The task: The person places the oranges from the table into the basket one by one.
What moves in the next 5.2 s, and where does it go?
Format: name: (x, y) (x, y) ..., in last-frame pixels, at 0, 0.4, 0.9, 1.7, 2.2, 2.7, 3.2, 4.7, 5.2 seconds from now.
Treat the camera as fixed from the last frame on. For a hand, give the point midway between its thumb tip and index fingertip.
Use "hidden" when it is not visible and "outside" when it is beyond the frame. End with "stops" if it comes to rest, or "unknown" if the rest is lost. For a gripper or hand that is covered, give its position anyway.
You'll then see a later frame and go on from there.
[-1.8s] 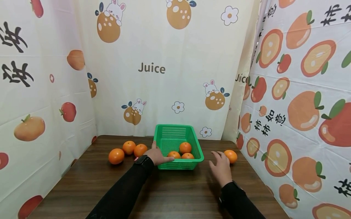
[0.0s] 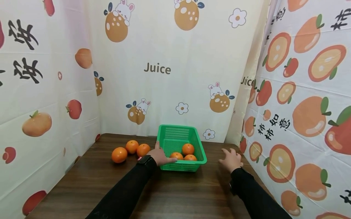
orange: hidden hidden hidden (230, 162) (226, 165) (220, 168) (217, 170) (214, 178) (214, 178)
right hand: (222, 156) (223, 156) (224, 158) (225, 163) (221, 167) (215, 168) (211, 170) (209, 181) (209, 180)

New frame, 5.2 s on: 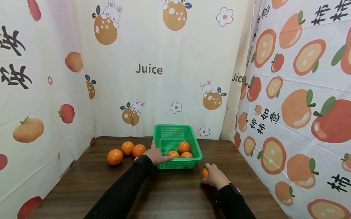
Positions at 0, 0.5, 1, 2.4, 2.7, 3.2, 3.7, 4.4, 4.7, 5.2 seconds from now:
orange: (208, 174) (208, 173) (207, 166) (204, 159) (203, 157) (200, 157) (199, 157) (195, 155) (192, 155) (190, 152)
right hand: (204, 177) (203, 174) (203, 166) (200, 159) (199, 156) (196, 155) (195, 156) (191, 153) (188, 152) (186, 150)

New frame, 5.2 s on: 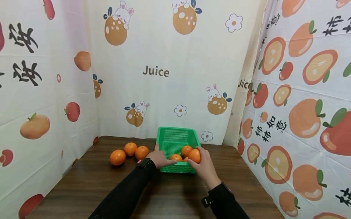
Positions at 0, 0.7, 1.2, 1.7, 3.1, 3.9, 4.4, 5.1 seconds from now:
orange: (195, 156) (194, 153) (191, 152) (187, 148) (181, 139) (179, 139) (179, 140) (175, 141)
right hand: (191, 154) (191, 150) (188, 150) (184, 147) (177, 139) (175, 140) (175, 140) (171, 141)

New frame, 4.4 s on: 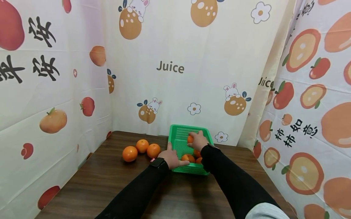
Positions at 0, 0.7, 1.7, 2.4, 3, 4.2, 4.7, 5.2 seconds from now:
orange: (192, 140) (188, 141) (188, 141) (184, 143) (186, 149) (188, 152) stops
right hand: (188, 140) (184, 141) (185, 141) (181, 145) (183, 150) (185, 150) (191, 150) (199, 152)

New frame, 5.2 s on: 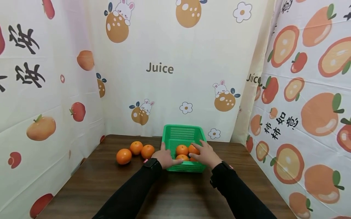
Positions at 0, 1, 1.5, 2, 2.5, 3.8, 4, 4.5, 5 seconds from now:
orange: (148, 152) (148, 152) (148, 152) (148, 152) (148, 152) (148, 152) (148, 152) (150, 153) (152, 158)
left hand: (175, 157) (176, 155) (174, 154) (173, 153) (171, 154) (156, 150) (155, 151) (156, 154) (158, 160)
right hand: (191, 150) (199, 153) stops

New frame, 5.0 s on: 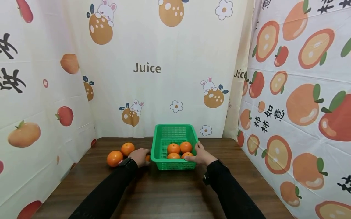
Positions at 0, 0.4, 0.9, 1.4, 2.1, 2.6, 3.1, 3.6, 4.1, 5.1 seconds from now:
orange: (144, 159) (143, 162) (144, 165) (145, 164) (145, 165) (140, 155) (143, 147) (146, 142) (153, 141) (158, 139)
left hand: (149, 160) (149, 160) (151, 165) (153, 164) (149, 168) (145, 158) (148, 148) (151, 145) (157, 143) (163, 140)

